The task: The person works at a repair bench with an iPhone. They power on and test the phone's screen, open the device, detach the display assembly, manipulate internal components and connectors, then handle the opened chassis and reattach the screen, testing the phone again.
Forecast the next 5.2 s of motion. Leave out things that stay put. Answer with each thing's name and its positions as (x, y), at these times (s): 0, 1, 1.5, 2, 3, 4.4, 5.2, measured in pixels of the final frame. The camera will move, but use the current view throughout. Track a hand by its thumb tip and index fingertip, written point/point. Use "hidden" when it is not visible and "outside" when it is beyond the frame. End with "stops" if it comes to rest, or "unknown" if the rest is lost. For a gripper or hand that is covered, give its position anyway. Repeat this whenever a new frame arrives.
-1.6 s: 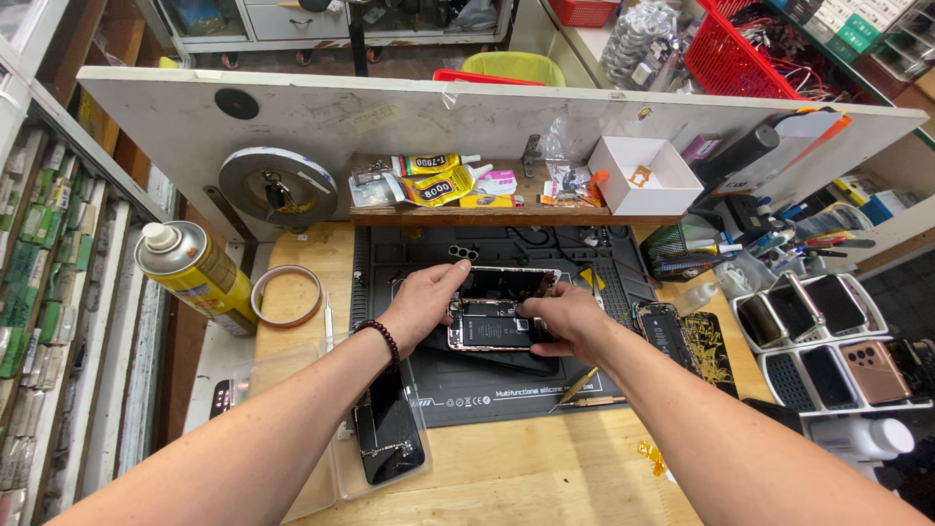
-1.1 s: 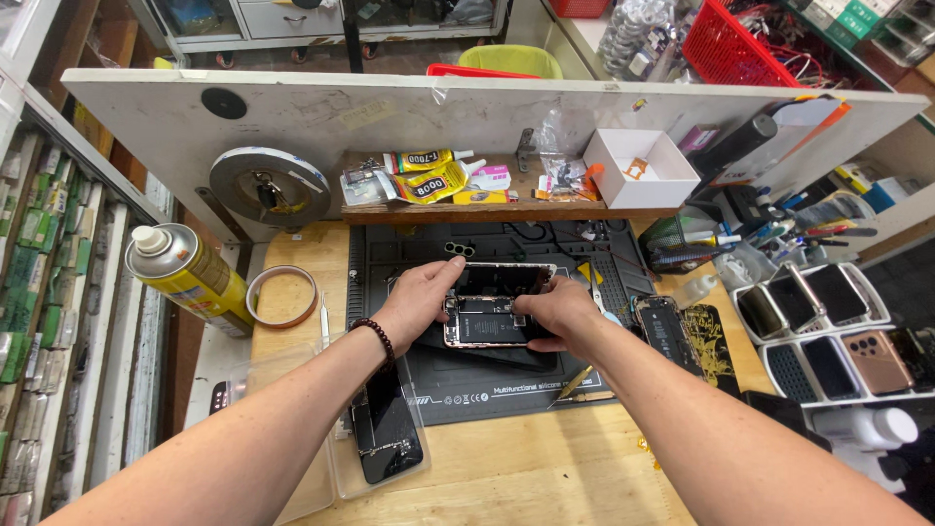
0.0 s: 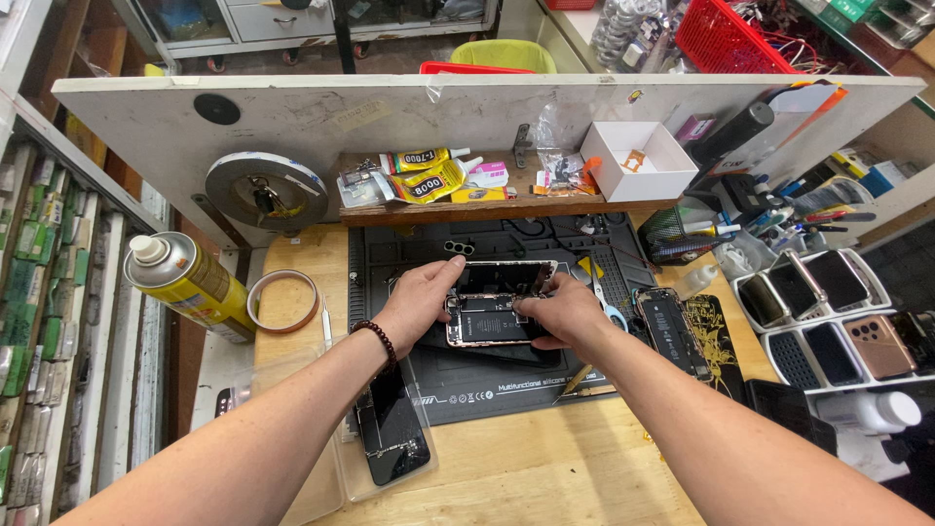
white iPhone display assembly: (503, 278) (495, 281) (499, 281) (499, 282) (498, 279) (495, 279) (496, 313)
left hand: (460, 258)/(468, 275) (453, 262)/(464, 278) (455, 262)/(466, 277) (456, 264)/(465, 278) (454, 263)/(463, 273) (454, 261)/(465, 274) (462, 342)/(463, 314)
right hand: (517, 303)/(530, 289) (543, 336)/(546, 320) (548, 338)/(550, 323) (547, 339)/(550, 322) (565, 319)/(566, 305) (518, 319)/(515, 287) (579, 294)/(584, 290)

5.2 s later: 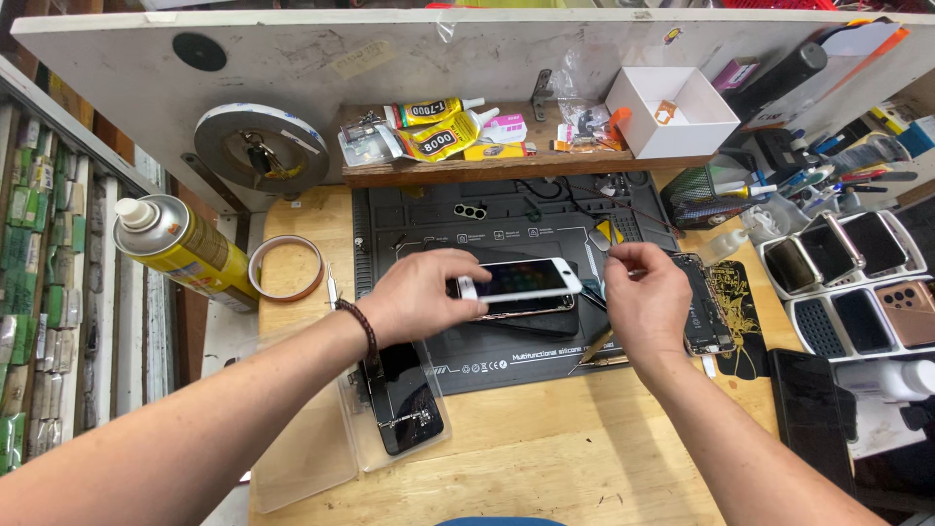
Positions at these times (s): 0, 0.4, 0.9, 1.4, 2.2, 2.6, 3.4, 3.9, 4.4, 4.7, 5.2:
rose-gold iPhone chassis with battery: (523, 307) (507, 301) (508, 275) (495, 261) (506, 262) (496, 251) (499, 256) (513, 255) stops
white iPhone display assembly: (516, 279) (507, 289) (513, 267) (496, 256) (506, 257) (496, 247) (499, 253) (513, 250) stops
left hand: (479, 311)/(479, 280) (470, 294)/(474, 266) (460, 258)/(492, 268) (445, 194)/(484, 208) (457, 194)/(497, 208) (439, 187)/(479, 196) (448, 194)/(485, 204) (467, 186)/(507, 198) stops
right hand: (607, 259)/(611, 254) (515, 319)/(524, 227) (503, 315)/(545, 248) (532, 275)/(514, 235) (517, 280)/(520, 234) (548, 266)/(519, 232) (533, 258)/(528, 212) (545, 260)/(537, 211) (543, 261)/(535, 212) (537, 271)/(537, 210) (530, 278)/(536, 213)

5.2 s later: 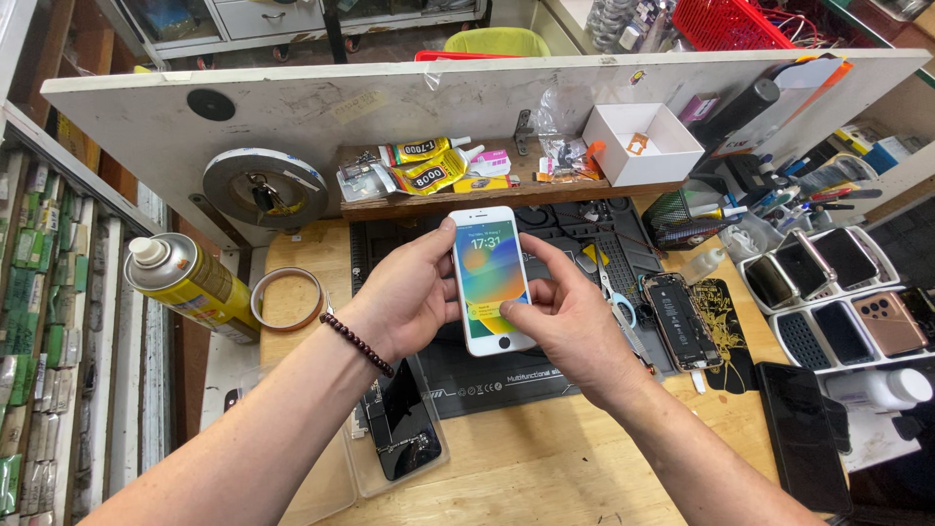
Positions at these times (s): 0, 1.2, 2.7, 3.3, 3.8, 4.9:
rose-gold iPhone chassis with battery: (492, 283) (484, 282) (473, 295) (480, 302) (495, 315) (490, 311)
white iPhone display assembly: (492, 281) (484, 278) (480, 294) (484, 296) (495, 305) (491, 263)
left hand: (448, 220)/(484, 232) (440, 246)/(466, 245) (450, 273)/(461, 266) (448, 297)/(463, 291) (463, 314)/(461, 234) (460, 271)/(468, 265)
right hand: (510, 304)/(514, 243) (484, 351)/(523, 266) (495, 340)/(512, 283) (515, 349)/(510, 272) (540, 339)/(508, 271) (533, 299)/(531, 278)

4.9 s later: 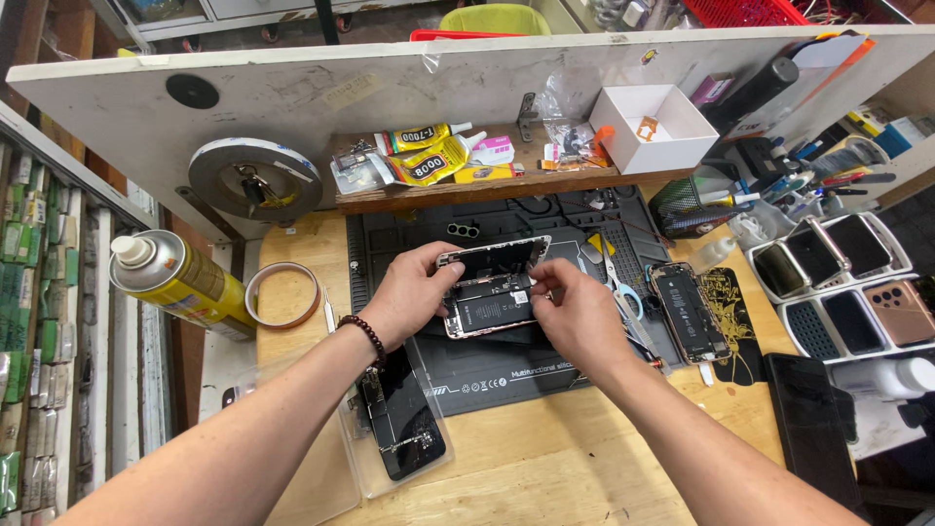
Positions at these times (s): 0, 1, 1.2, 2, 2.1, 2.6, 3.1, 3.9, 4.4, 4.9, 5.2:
rose-gold iPhone chassis with battery: (494, 310) (489, 310) (494, 308) (493, 308) (494, 307) (492, 307) (500, 304) (543, 293) (460, 313) (487, 309) (462, 311)
white iPhone display assembly: (494, 259) (493, 254) (491, 254) (493, 255) (492, 254) (491, 251) (485, 249) (484, 249) (482, 245) stops
left hand: (461, 268)/(469, 261) (459, 264)/(463, 268) (458, 263)/(461, 268) (460, 262)/(463, 271) (458, 262)/(463, 267) (457, 259)/(459, 272) (452, 258)/(455, 272) (450, 258)/(453, 274) (449, 257)/(453, 268) stops
right hand: (538, 297)/(537, 275) (522, 284)/(511, 266) (537, 280)/(541, 263) (536, 276)/(535, 265) (533, 276)/(532, 266) (525, 271)/(527, 263) (450, 297)/(465, 290) (449, 297)/(462, 295) (458, 292)/(467, 294) (498, 317)/(501, 306) (460, 296)/(467, 287)

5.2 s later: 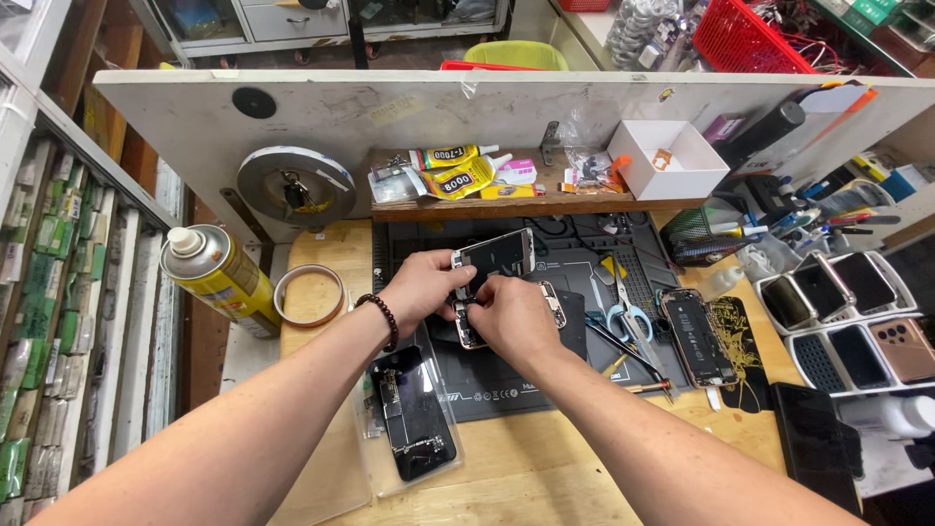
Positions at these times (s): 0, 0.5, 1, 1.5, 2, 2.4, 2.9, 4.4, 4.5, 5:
rose-gold iPhone chassis with battery: (473, 324) (472, 327) (507, 315) (507, 315) (507, 315) (507, 315) (507, 315) (521, 282) (527, 272) (537, 278)
white iPhone display assembly: (494, 259) (485, 249) (480, 251) (587, 278) (686, 289) (685, 289) (668, 284) (594, 356) (581, 334) (600, 331)
left hand: (473, 270)/(475, 278) (469, 267)/(471, 278) (463, 263)/(469, 268) (487, 272)/(495, 282) (548, 224)/(542, 211) (576, 267)/(553, 227) (569, 267)/(545, 229) (528, 323)/(531, 231) (537, 316)/(540, 213) (543, 327)/(556, 203)
right hand: (476, 306)/(483, 299) (471, 299)/(481, 297) (495, 291)/(502, 287) (618, 256)/(592, 247) (642, 264)/(625, 266) (643, 260)/(628, 265) (639, 260)/(628, 270) (598, 326)/(582, 316) (587, 309)/(574, 305) (627, 228)/(590, 257)

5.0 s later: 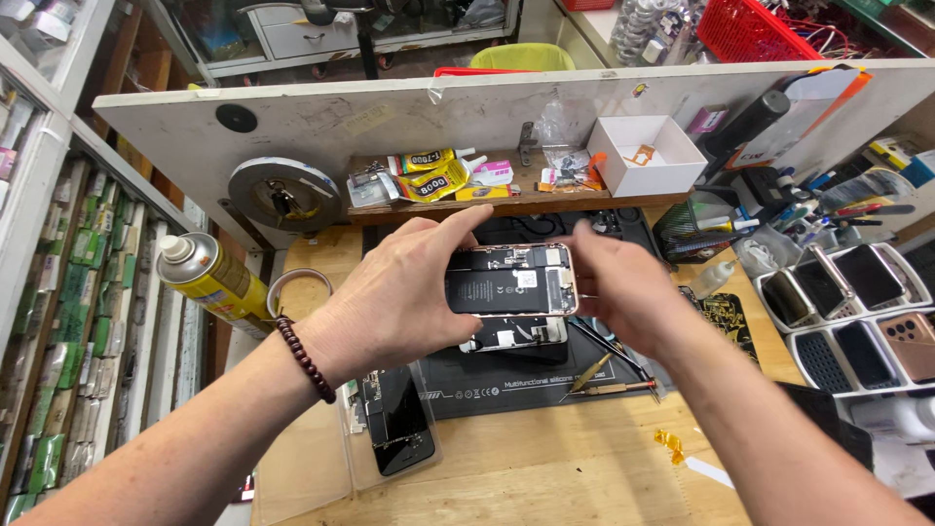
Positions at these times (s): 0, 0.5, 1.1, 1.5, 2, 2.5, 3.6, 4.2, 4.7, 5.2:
rose-gold iPhone chassis with battery: (504, 281) (512, 234) (489, 239) (491, 247) (493, 252) (492, 252) (490, 255) (488, 247) (449, 256) (466, 254)
left hand: (471, 327)/(482, 208) (462, 221)/(473, 236) (465, 237)/(485, 228) (467, 243)/(486, 236) (471, 249)/(491, 238) (470, 247)/(489, 240) (473, 251)/(488, 241) (440, 210)/(473, 228) (396, 202)/(471, 226) (444, 248)/(454, 233)
right hand: (576, 229)/(545, 259) (596, 226)/(550, 228) (566, 234)/(523, 235) (569, 240)/(529, 244) (568, 251)/(528, 249) (567, 250)/(528, 251) (566, 254)/(528, 253) (525, 275)/(514, 251) (462, 333)/(469, 280) (526, 269)/(500, 274)

